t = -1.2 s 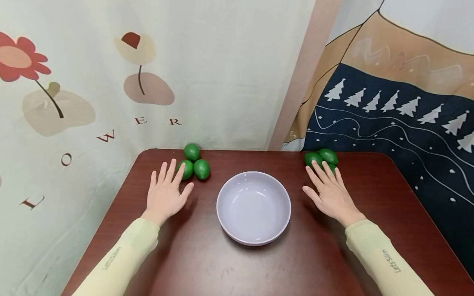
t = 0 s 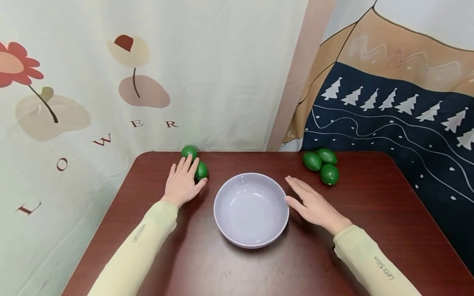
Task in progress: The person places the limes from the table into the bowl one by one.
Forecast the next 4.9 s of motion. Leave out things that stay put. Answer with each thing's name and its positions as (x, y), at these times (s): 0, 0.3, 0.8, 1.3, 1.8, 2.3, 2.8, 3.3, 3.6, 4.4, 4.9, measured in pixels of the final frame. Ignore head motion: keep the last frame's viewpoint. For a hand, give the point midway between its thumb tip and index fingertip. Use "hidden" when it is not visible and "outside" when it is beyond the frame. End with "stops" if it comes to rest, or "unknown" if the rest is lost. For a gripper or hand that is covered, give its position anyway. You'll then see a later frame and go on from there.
left hand: (194, 168) (196, 168) (197, 169) (197, 170) (196, 171) (196, 169) (194, 170) (195, 171) (195, 171) (197, 173) (203, 173)
right hand: (280, 189) (277, 197) (278, 199) (277, 194) (277, 191) (277, 188) stops

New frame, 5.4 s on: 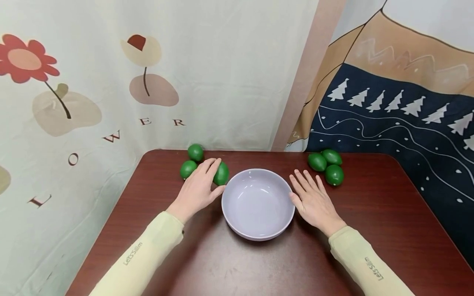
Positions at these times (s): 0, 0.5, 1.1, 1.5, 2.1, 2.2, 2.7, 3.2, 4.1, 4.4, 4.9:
green lime: (220, 173) (227, 178) (235, 186) (238, 191) (239, 197) (239, 197) (240, 198) (244, 201) stops
left hand: (216, 173) (223, 178) (232, 186) (234, 193) (236, 198) (236, 198) (235, 199) (232, 195) (203, 176) (196, 175) (185, 174)

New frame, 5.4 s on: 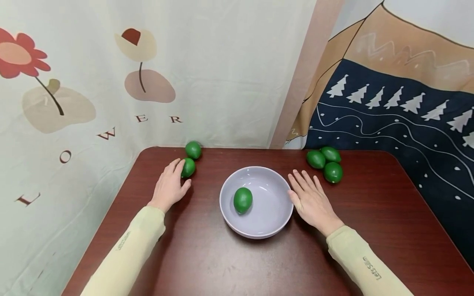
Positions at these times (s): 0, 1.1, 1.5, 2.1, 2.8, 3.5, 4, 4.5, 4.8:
green lime: (187, 168) (188, 168) (189, 170) (190, 171) (192, 174) (196, 174) (202, 173) (209, 174) (215, 175)
left hand: (179, 170) (183, 168) (184, 169) (184, 171) (186, 174) (192, 173) (197, 173) (206, 174) (212, 176)

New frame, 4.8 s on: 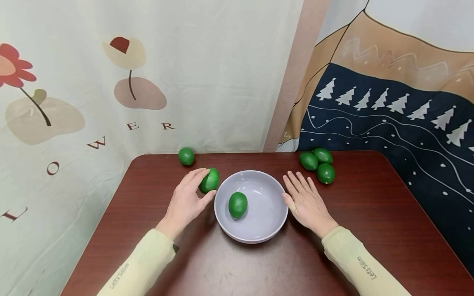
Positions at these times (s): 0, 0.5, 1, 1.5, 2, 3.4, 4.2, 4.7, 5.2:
green lime: (209, 180) (218, 185) (225, 191) (231, 198) (238, 206) (241, 220) (241, 223) stops
left hand: (206, 182) (214, 187) (221, 193) (229, 201) (236, 210) (239, 223) (239, 223) (236, 221) (227, 206)

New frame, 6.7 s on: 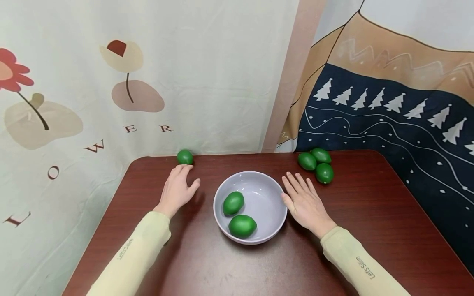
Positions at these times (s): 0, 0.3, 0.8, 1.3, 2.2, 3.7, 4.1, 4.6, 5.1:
green lime: (185, 158) (185, 158) (185, 158) (185, 158) (186, 158) (190, 171) (193, 175) (197, 183) (200, 188)
left hand: (188, 173) (184, 170) (181, 166) (180, 160) (182, 157) (186, 171) (189, 175) (193, 182) (196, 187)

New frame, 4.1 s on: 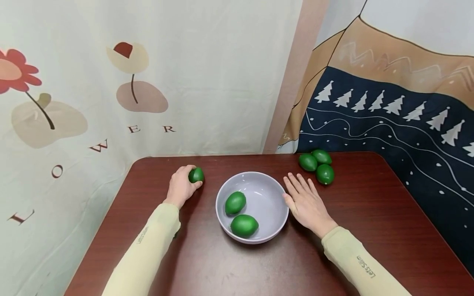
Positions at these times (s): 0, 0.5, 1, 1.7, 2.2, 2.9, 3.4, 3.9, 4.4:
green lime: (196, 175) (200, 182) (203, 187) (205, 186) (209, 181) (217, 177) (226, 177) (235, 180) (242, 186)
left hand: (192, 175) (195, 182) (199, 187) (201, 186) (205, 180) (213, 177) (222, 178) (231, 183) (238, 189)

